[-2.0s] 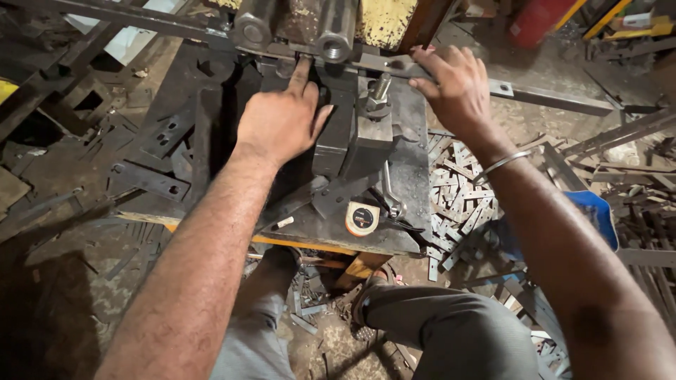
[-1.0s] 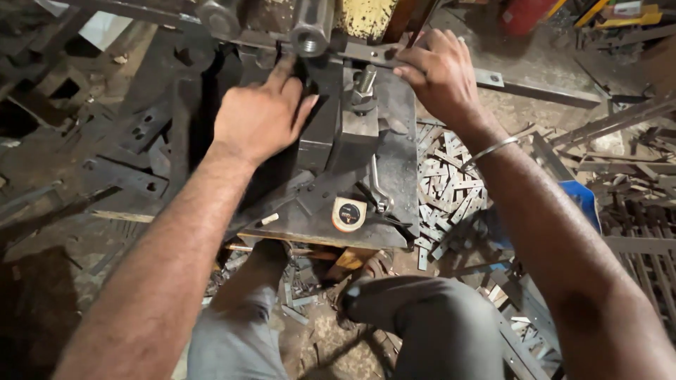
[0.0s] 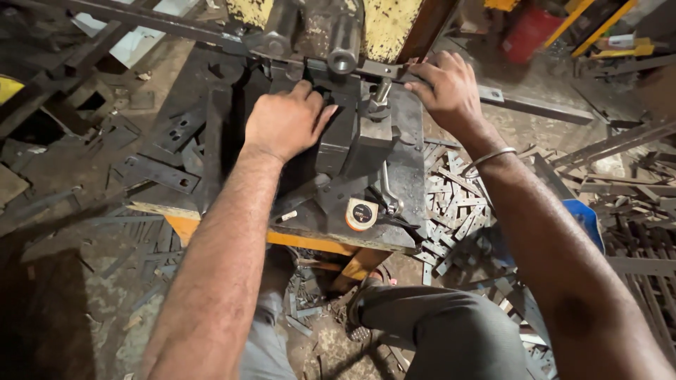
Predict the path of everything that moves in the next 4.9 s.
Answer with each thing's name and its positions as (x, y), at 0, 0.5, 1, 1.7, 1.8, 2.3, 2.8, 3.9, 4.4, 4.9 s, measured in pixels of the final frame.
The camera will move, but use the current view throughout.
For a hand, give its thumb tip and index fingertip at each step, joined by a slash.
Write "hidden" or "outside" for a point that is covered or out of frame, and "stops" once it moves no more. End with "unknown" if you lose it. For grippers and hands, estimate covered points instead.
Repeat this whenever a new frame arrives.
flat steel strip with punched holes: (404, 74) (418, 82) (492, 124) (439, 105) (429, 101) (412, 81) (408, 82) (411, 84) (407, 80) (403, 78)
right hand: (406, 86)/(414, 70) (435, 88)/(416, 79) (502, 126)/(493, 115) (451, 124)/(447, 103) (444, 120)/(440, 97) (411, 93)/(412, 71) (411, 95)/(417, 69) (412, 94)/(413, 80) (411, 94)/(413, 79) (408, 90)/(413, 77)

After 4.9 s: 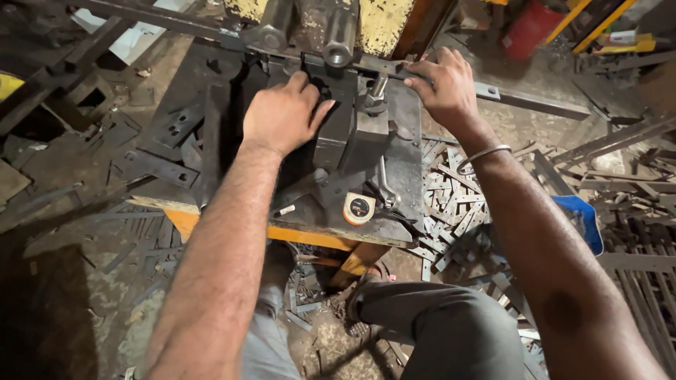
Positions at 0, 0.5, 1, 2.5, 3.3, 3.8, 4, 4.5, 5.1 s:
flat steel strip with punched holes: (401, 71) (406, 68) (481, 159) (579, 370) (524, 348) (525, 353) (525, 353) hidden hidden
flat steel strip with punched holes: hidden hidden hidden (594, 338) (594, 338) (569, 340) (576, 344) (483, 250) (485, 115)
left hand: (331, 103)/(305, 102) (331, 104)/(305, 102) (326, 102)/(300, 100) (345, 244)/(341, 233) (322, 248)/(321, 241) (319, 253)/(316, 247) (336, 262)/(334, 257) (437, 233)/(436, 230) (335, 112)/(326, 103)
right hand: (406, 82)/(411, 69) (418, 87)/(417, 58) (499, 186)/(511, 172) outside (561, 371)/(575, 364) (572, 348)/(583, 343) (566, 353)/(588, 348) (492, 272)/(511, 248) (483, 131)/(492, 116)

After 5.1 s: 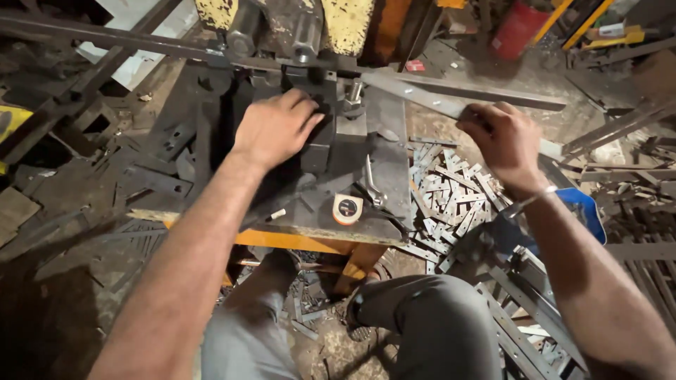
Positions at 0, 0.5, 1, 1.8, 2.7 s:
flat steel strip with punched holes: (461, 110) (407, 82) (387, 78) stops
left hand: (321, 118)/(312, 110) (321, 117)/(310, 108) (311, 110)/(295, 103) (310, 110)/(292, 104) (308, 109)/(297, 107)
right hand: (460, 125)/(468, 110) (403, 92)/(410, 78) (390, 90)/(398, 74) (391, 89)/(391, 74) (385, 91)/(387, 73)

